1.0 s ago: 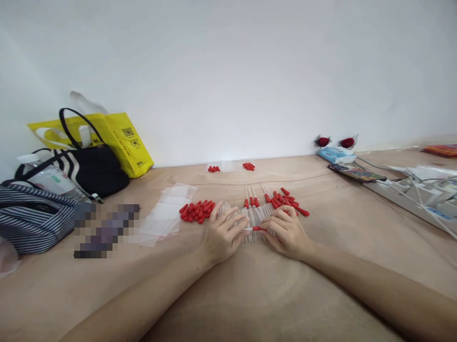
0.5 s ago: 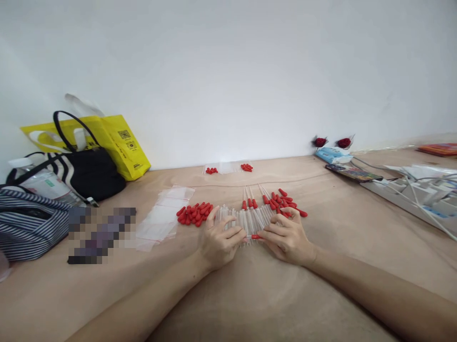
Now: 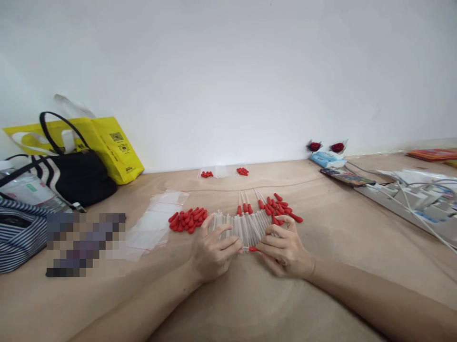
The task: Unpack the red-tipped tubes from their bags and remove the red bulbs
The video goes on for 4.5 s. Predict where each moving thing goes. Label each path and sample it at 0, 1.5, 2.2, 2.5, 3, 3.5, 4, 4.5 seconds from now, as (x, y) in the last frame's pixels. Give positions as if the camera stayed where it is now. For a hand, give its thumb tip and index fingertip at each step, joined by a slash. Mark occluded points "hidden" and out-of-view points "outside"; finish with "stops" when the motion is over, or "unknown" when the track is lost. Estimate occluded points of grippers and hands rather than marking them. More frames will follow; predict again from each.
clear dropper tube: (244, 250) (255, 207) hidden hidden hidden hidden hidden hidden
red rubber bulb: (261, 204) (261, 204) (264, 216) (266, 222) (268, 232) (243, 239) (245, 244) (247, 247)
clear dropper tube: (257, 195) (257, 195) (257, 195) (256, 195) (250, 232) (232, 240) (234, 246) (238, 245)
left hand: (241, 246)/(241, 247) (255, 213)/(253, 211) (268, 249)/(260, 237) (258, 254)/(254, 246) (241, 245)/(242, 228) (231, 239)/(240, 235) (230, 241)/(240, 242) (229, 240)/(237, 241)
right hand: (260, 252)/(257, 252) (280, 192)/(283, 196) (259, 200)/(263, 200) (258, 197)/(262, 202) (262, 233)/(268, 233) (245, 241)/(244, 237) (253, 245)/(251, 246) (257, 249)/(257, 251)

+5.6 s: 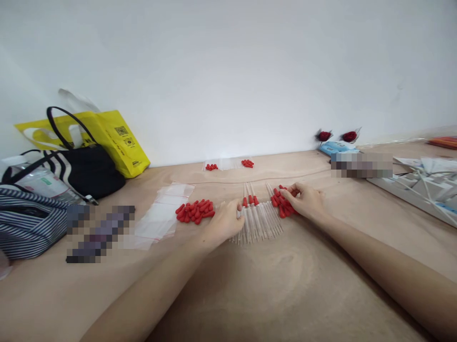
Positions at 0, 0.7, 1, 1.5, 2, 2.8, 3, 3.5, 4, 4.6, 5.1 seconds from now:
red rubber bulb: hidden hidden hidden (278, 197) (243, 226) (242, 245) (241, 245) (197, 207) (188, 204) hidden hidden
clear dropper tube: hidden hidden hidden (272, 176) (256, 220) (251, 244) (251, 245) (267, 203) (271, 213) hidden hidden
left hand: (240, 217)/(243, 214) (239, 253)/(233, 223) (254, 250)/(243, 213) (254, 242)/(242, 207) (246, 229)/(248, 218) (240, 244)/(243, 247) (233, 241)/(240, 245) (197, 210)/(202, 202) (197, 199)/(194, 197) (241, 195)/(234, 200) (251, 195)/(243, 196)
right hand: (282, 191)/(288, 197) (269, 190)/(273, 190) (266, 190)/(270, 192) (276, 182)/(272, 177) (264, 219)/(266, 216) (255, 244)/(252, 242) (259, 243)/(256, 240) (277, 212)/(269, 206) (273, 211)/(270, 210) (276, 226)/(288, 223) (274, 242)/(289, 228)

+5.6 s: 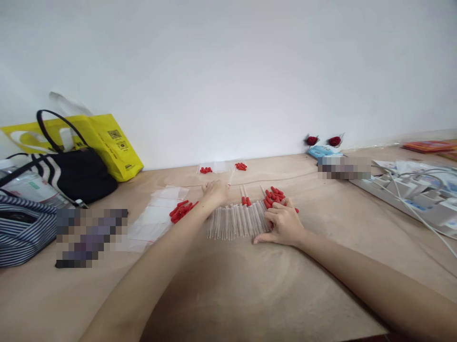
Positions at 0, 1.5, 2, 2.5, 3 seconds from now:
red rubber bulb: hidden (217, 230) (185, 196) hidden hidden
clear dropper tube: (231, 177) (241, 226) (261, 197) (263, 210) hidden
left hand: (229, 187)/(227, 192) (217, 232)/(224, 232) (187, 200)/(186, 194) (198, 205)/(195, 205) (207, 218)/(206, 221)
right hand: (255, 242)/(273, 228) (256, 226)/(251, 226) (270, 203)/(267, 202) (265, 210)/(262, 209) (264, 202)/(266, 204)

